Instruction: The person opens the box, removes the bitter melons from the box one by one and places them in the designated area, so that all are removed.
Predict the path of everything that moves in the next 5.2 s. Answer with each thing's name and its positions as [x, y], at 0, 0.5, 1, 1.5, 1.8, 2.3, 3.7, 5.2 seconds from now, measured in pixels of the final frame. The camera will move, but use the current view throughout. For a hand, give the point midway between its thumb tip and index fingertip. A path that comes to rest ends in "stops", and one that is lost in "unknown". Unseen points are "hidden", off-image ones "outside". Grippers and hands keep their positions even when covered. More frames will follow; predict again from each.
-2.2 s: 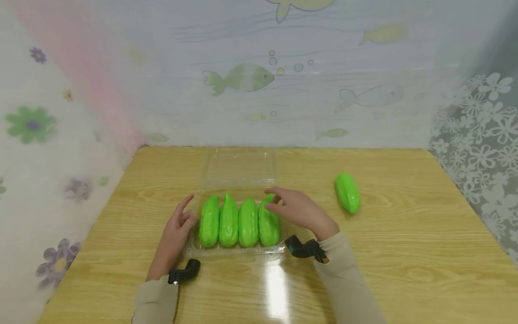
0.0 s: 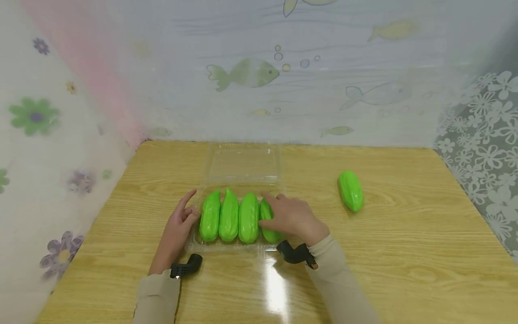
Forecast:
green bitter melon: [270, 221] [271, 218] [273, 213] [279, 201] [288, 195] [300, 189] [319, 189] [336, 192]
right hand: [259, 207] [262, 202] [262, 195] [273, 183] [284, 176] [296, 170] [317, 172] [331, 177]

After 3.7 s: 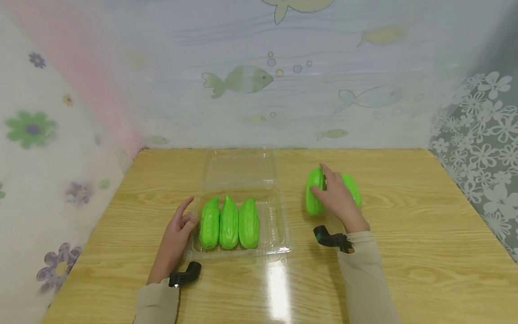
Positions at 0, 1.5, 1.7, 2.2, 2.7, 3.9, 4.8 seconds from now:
green bitter melon: [316, 192] [333, 194] [331, 195] [332, 196] [333, 198] [338, 199] [338, 199]
right hand: [314, 175] [328, 179] [326, 181] [328, 182] [331, 181] [310, 176] [291, 182]

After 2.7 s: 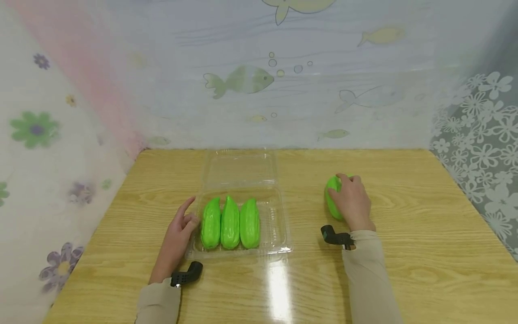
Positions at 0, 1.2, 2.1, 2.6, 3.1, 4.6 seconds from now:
right hand: [332, 181] [311, 176] [292, 182] [283, 184] [270, 190] [245, 215]

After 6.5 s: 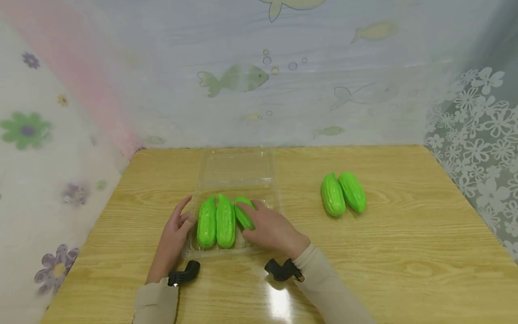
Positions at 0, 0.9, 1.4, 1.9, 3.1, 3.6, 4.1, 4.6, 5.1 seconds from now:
green bitter melon: [247, 216] [253, 211] [260, 206] [273, 199] [303, 189] [312, 194] [316, 196] stops
right hand: [239, 216] [244, 203] [250, 198] [262, 190] [294, 180] [303, 184] [307, 187] [305, 190] [306, 191]

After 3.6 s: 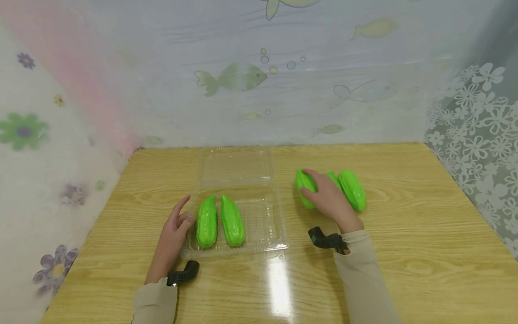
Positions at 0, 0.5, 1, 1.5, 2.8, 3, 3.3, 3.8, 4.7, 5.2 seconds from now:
green bitter melon: [307, 189] [311, 191] [311, 192] [313, 191] [317, 192] stops
right hand: [299, 179] [303, 182] [301, 185] [302, 186] [309, 176] [304, 177] [297, 183] [286, 185] [258, 198] [245, 200]

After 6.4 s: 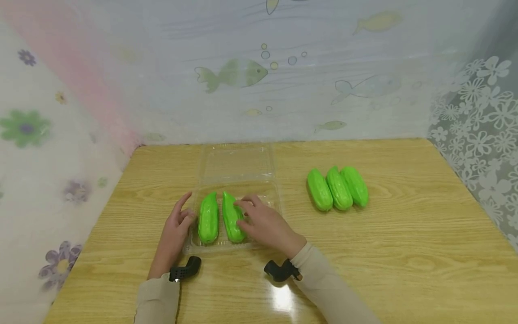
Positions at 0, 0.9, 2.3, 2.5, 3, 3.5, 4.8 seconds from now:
green bitter melon: [233, 218] [231, 219] [235, 203] [236, 201] [248, 191] [258, 183] [279, 177]
left hand: [190, 202] [190, 202] [191, 193] stops
right hand: [233, 213] [225, 227] [234, 209] [237, 206] [248, 197] [258, 190] [277, 178]

